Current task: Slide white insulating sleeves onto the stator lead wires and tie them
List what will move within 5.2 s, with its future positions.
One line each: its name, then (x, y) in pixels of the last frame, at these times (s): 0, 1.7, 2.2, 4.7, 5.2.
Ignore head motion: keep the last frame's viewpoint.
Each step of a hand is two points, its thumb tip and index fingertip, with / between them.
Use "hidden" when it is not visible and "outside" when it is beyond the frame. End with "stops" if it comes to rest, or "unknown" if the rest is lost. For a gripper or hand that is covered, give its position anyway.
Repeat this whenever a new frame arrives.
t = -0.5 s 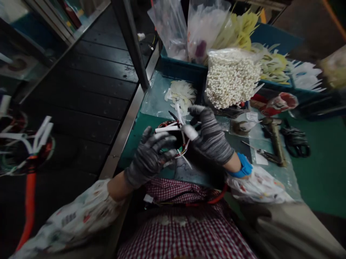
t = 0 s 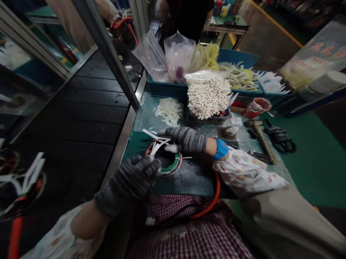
stator with white-sleeved leads and orange cable: (164, 156) (165, 155) (163, 155) (167, 160) (171, 173)
white cable tie: (187, 158) (189, 142) (188, 142) (193, 159) (204, 189)
white cable tie: hidden (179, 187) (169, 165) (175, 188) (191, 220)
left hand: (145, 169)/(159, 170) (170, 176)/(164, 169) (166, 174)/(166, 169) (165, 158)/(163, 147) (166, 186)/(165, 168)
right hand: (165, 149)/(158, 136) (198, 204)/(184, 199) (165, 162)/(164, 159) unknown

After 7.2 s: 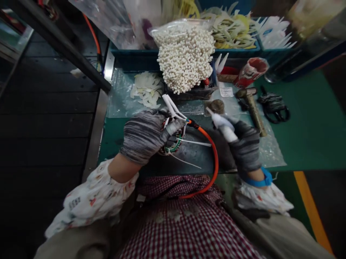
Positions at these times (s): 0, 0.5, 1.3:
stator with white-sleeved leads and orange cable: (170, 135) (163, 141) (166, 143)
white cable tie: (196, 142) (187, 158) hidden
white cable tie: (185, 162) (161, 178) (164, 187)
left hand: (181, 120)/(167, 121) (163, 142)/(155, 118) (170, 150)/(160, 128)
right hand: (218, 123)/(216, 115) (237, 112)/(240, 94) (178, 158)/(172, 155)

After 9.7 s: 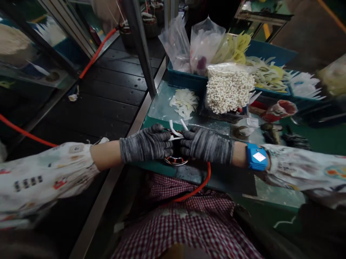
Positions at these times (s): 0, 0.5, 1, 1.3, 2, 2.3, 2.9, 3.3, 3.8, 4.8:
left hand: (167, 149)/(170, 157) (188, 156)/(197, 135) (200, 141)/(204, 135) (202, 152)/(206, 127) (210, 165)/(212, 146) (200, 159)/(203, 152) (174, 103)/(168, 101) (169, 103)/(165, 103) (177, 164)/(184, 156) (157, 148)/(158, 131)
right hand: (179, 151)/(181, 153) (204, 166)/(207, 157) (206, 154)/(207, 146) (205, 157)/(206, 153) (210, 173)/(207, 168) (212, 161)/(219, 159) (198, 149)/(193, 145) (192, 154)/(191, 150) unknown

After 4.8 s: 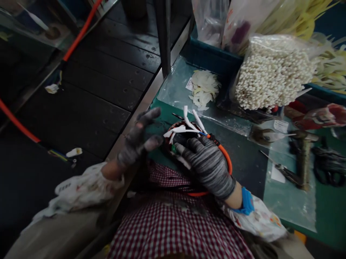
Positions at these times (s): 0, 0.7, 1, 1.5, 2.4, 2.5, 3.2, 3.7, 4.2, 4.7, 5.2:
stator with white-sleeved leads and orange cable: (183, 141) (186, 155) (191, 155) (200, 157) (201, 155) (201, 154) (211, 153) (210, 151) (197, 135) stops
left hand: (163, 139)/(167, 118) (180, 174)/(189, 141) (188, 176)/(196, 142) (199, 185)/(213, 157) (202, 182)/(200, 155) (203, 180)/(202, 154) (211, 172)/(225, 152) (212, 168)/(222, 148) (197, 146)/(201, 117) unknown
right hand: (175, 152)/(171, 144) (185, 172)/(175, 167) (200, 174)/(199, 167) (200, 172)/(224, 148) unknown

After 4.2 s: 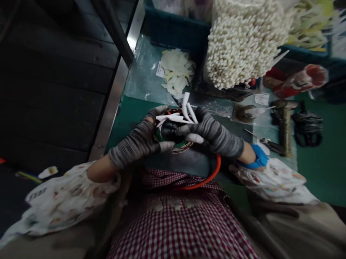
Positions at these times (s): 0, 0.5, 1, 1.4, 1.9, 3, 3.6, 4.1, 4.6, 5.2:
white cable tie: hidden hidden hidden (246, 128) (193, 162) (184, 148) hidden hidden (201, 130) (198, 117)

